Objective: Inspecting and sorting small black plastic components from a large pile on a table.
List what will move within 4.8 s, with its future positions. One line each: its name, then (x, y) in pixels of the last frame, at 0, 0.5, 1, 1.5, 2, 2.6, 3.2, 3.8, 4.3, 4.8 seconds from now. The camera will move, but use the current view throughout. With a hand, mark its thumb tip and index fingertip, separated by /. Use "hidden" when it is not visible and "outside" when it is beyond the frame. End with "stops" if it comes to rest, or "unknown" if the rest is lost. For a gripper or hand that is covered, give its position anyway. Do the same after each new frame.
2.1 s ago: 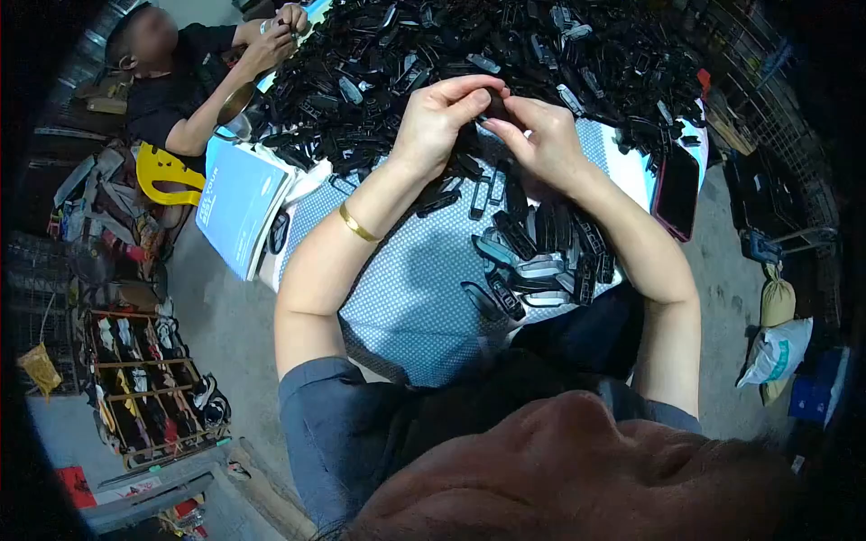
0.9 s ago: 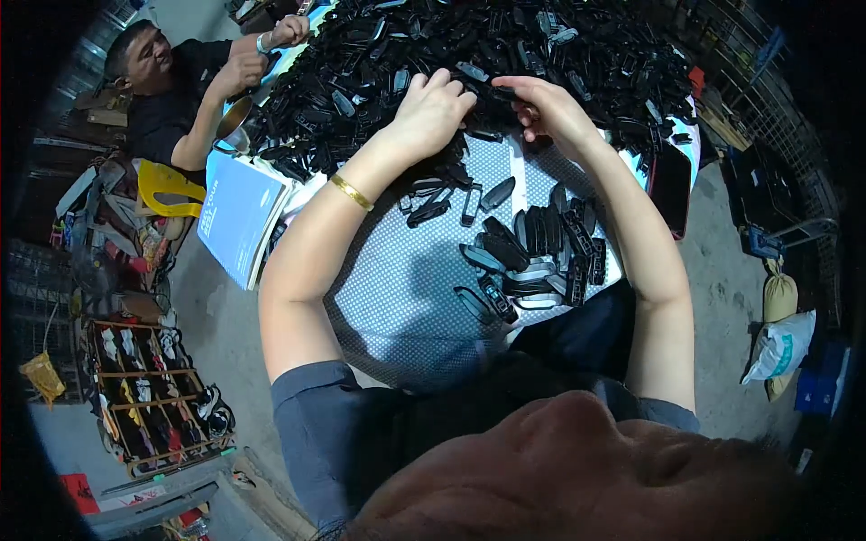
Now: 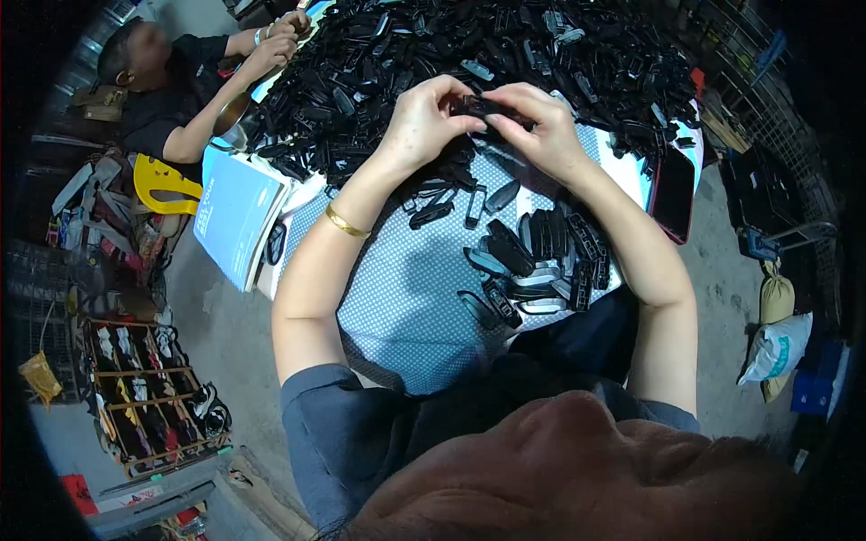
black plastic clip: (482, 108) (488, 106) (490, 113) (512, 165) (529, 213) stops
black plastic clip: hidden hidden hidden hidden (522, 90) (507, 95) (491, 105) (490, 112) (461, 198) (433, 277)
left hand: (476, 126)/(465, 100) (479, 102)/(479, 72) (479, 102)/(492, 89) (547, 229)/(558, 203) (501, 130)/(511, 110) (476, 103)/(484, 94) (482, 116)/(485, 92) (474, 100)/(488, 88) (479, 200)/(488, 181) (475, 194)/(463, 178)
right hand: (493, 119)/(488, 94) (490, 124)/(494, 101) (481, 133)/(485, 121) (501, 146)/(497, 127) (528, 99)/(529, 87) (510, 104)/(500, 77) (506, 98)/(494, 92) (478, 132)/(479, 120) (475, 208)/(469, 180) (520, 157)/(516, 150)

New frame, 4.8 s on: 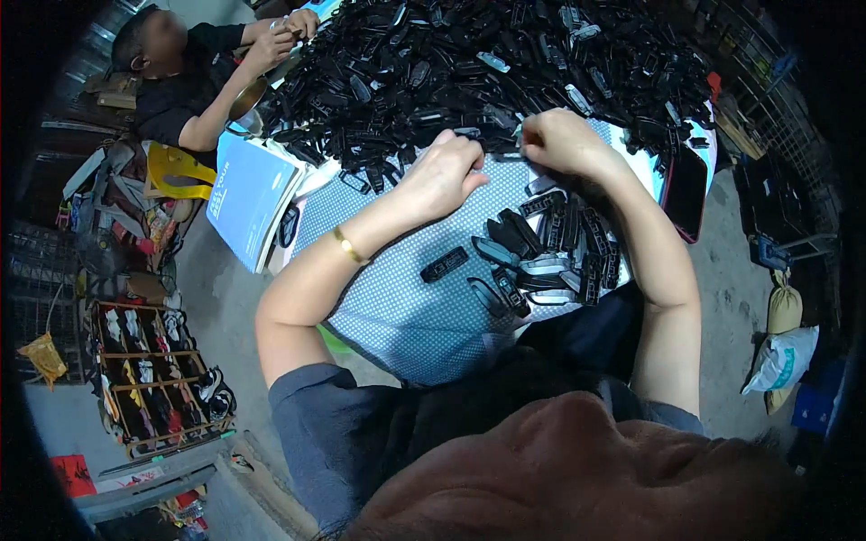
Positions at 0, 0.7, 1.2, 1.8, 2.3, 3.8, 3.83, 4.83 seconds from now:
left hand: (488, 183)/(476, 167) (503, 139)/(499, 121) (482, 92)/(489, 84) (503, 96)/(504, 77) (487, 93)/(501, 82) (517, 131)/(513, 108) (518, 132)/(513, 109) (281, 328)/(275, 328)
right hand: (534, 149)/(530, 142) (536, 123)/(529, 102) (509, 103)/(507, 80) (508, 108)/(517, 93) (492, 127)/(502, 115) (561, 80)/(558, 70) (559, 81)/(555, 70) (542, 79)/(536, 59)

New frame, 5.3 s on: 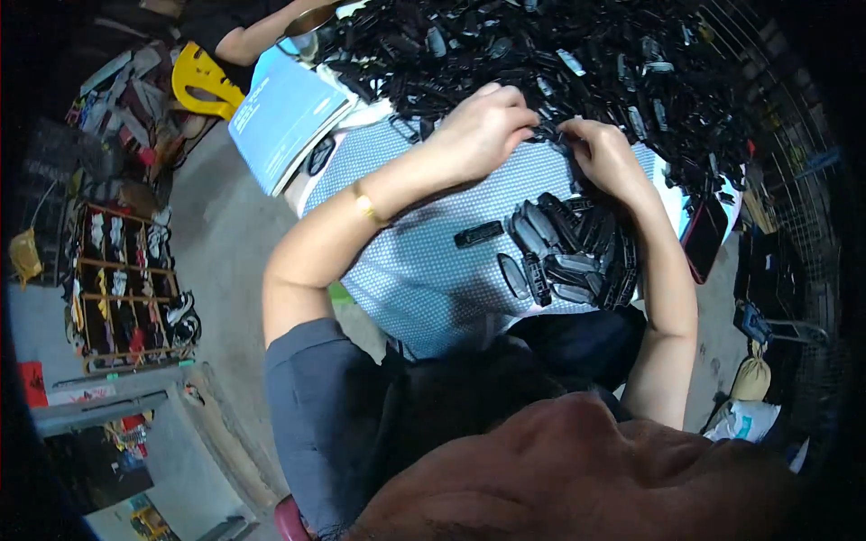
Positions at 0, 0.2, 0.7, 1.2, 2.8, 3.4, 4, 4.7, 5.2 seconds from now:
black plastic clip: hidden (561, 130) (562, 114) (564, 107) (513, 239) stops
black plastic clip: hidden hidden hidden hidden (585, 105) (573, 100) (571, 102) (571, 112) (545, 149)
left hand: (524, 139)/(530, 123) (550, 139)/(554, 121) (553, 127)/(555, 102) (552, 110)/(555, 93) (564, 111)/(565, 94) (555, 107)/(558, 90) (554, 104)/(559, 84) (554, 102)/(565, 93) (517, 123)/(516, 105)
right hand: (577, 148)/(564, 127) (579, 161)/(566, 126) (578, 116)/(572, 94) (574, 112)/(573, 101) (601, 123)/(603, 108) (587, 101)/(571, 88) (576, 107)/(565, 90) (550, 137)/(552, 118) (553, 148)/(554, 137)

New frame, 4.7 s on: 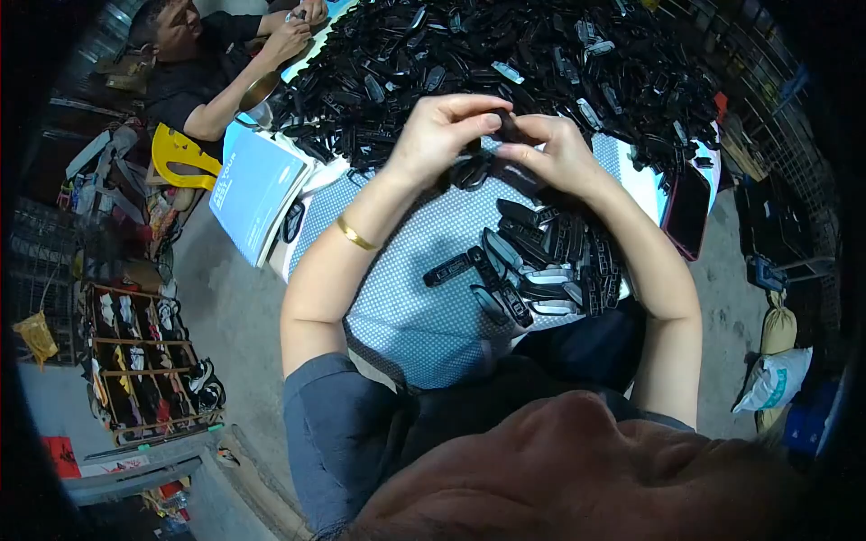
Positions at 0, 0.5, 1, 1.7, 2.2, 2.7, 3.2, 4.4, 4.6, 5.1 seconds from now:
black plastic clip: (507, 127) (490, 172) (473, 214) stops
black plastic clip: hidden (478, 147) (491, 125) (499, 122) (495, 125) (496, 133) (460, 234) stops
left hand: (490, 121)/(502, 108) (465, 150)/(460, 132) (496, 138)/(498, 113) (494, 126)/(496, 106) (490, 117)/(501, 104) (491, 121)/(502, 106) (497, 174)/(505, 146) (477, 111)/(490, 104) (484, 118)/(494, 101) (493, 118)/(493, 96)
right hand: (499, 156)/(498, 135) (508, 164)/(507, 153) (517, 120)/(504, 97) (509, 125)/(509, 114) (492, 147)/(498, 139) (485, 166)/(496, 132) (513, 146)/(509, 130) (507, 123)/(502, 95) (511, 124)/(506, 97) (498, 131)/(503, 106)

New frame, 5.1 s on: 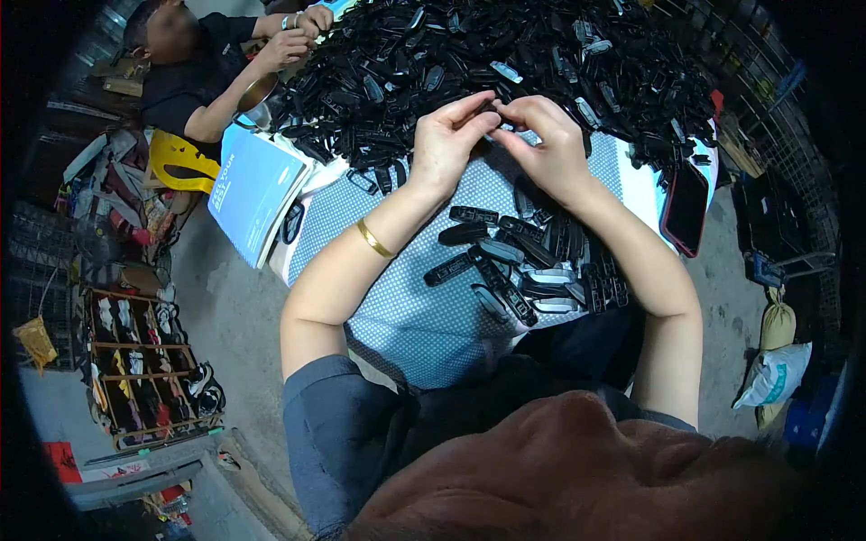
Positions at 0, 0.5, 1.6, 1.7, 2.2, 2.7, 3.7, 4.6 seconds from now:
black plastic clip: (498, 116) (500, 127) (504, 213) stops
black plastic clip: hidden hidden (485, 122) (491, 120) (501, 117) (502, 123) (499, 193) (499, 193)
left hand: (492, 117)/(492, 96) (491, 118)/(502, 105) (478, 107)/(489, 100) (477, 108)/(493, 98) (487, 124)/(495, 99) (487, 113)/(498, 98) (509, 144)/(509, 142) (481, 107)/(486, 93)
right hand: (497, 131)/(503, 105) (495, 152)/(503, 134) (507, 134)/(496, 122) (510, 127)/(500, 118) (511, 123)/(505, 120) (494, 140)/(498, 127) (536, 145)/(534, 126) (522, 117)/(520, 102)

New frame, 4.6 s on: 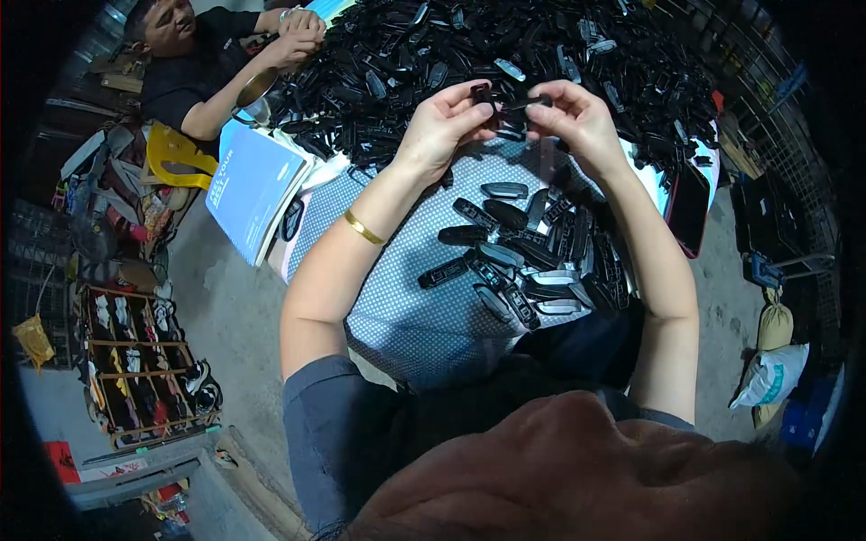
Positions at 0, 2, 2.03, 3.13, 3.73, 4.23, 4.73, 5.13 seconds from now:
black plastic clip: hidden hidden hidden hidden (470, 106) (505, 107) stops
left hand: (486, 104)/(490, 90) (507, 113)/(515, 87) (505, 113)/(514, 90) (558, 280)/(576, 244) (451, 93)/(471, 97) (495, 118)/(501, 95) (490, 115)/(490, 90) (477, 99)/(485, 82)
right hand: (528, 115)/(525, 100) (492, 138)/(489, 123) (490, 143)/(486, 125) (571, 158)/(576, 138) (495, 138)/(500, 119) (521, 85)/(510, 82) (510, 102)/(503, 107) (490, 120)/(499, 113)

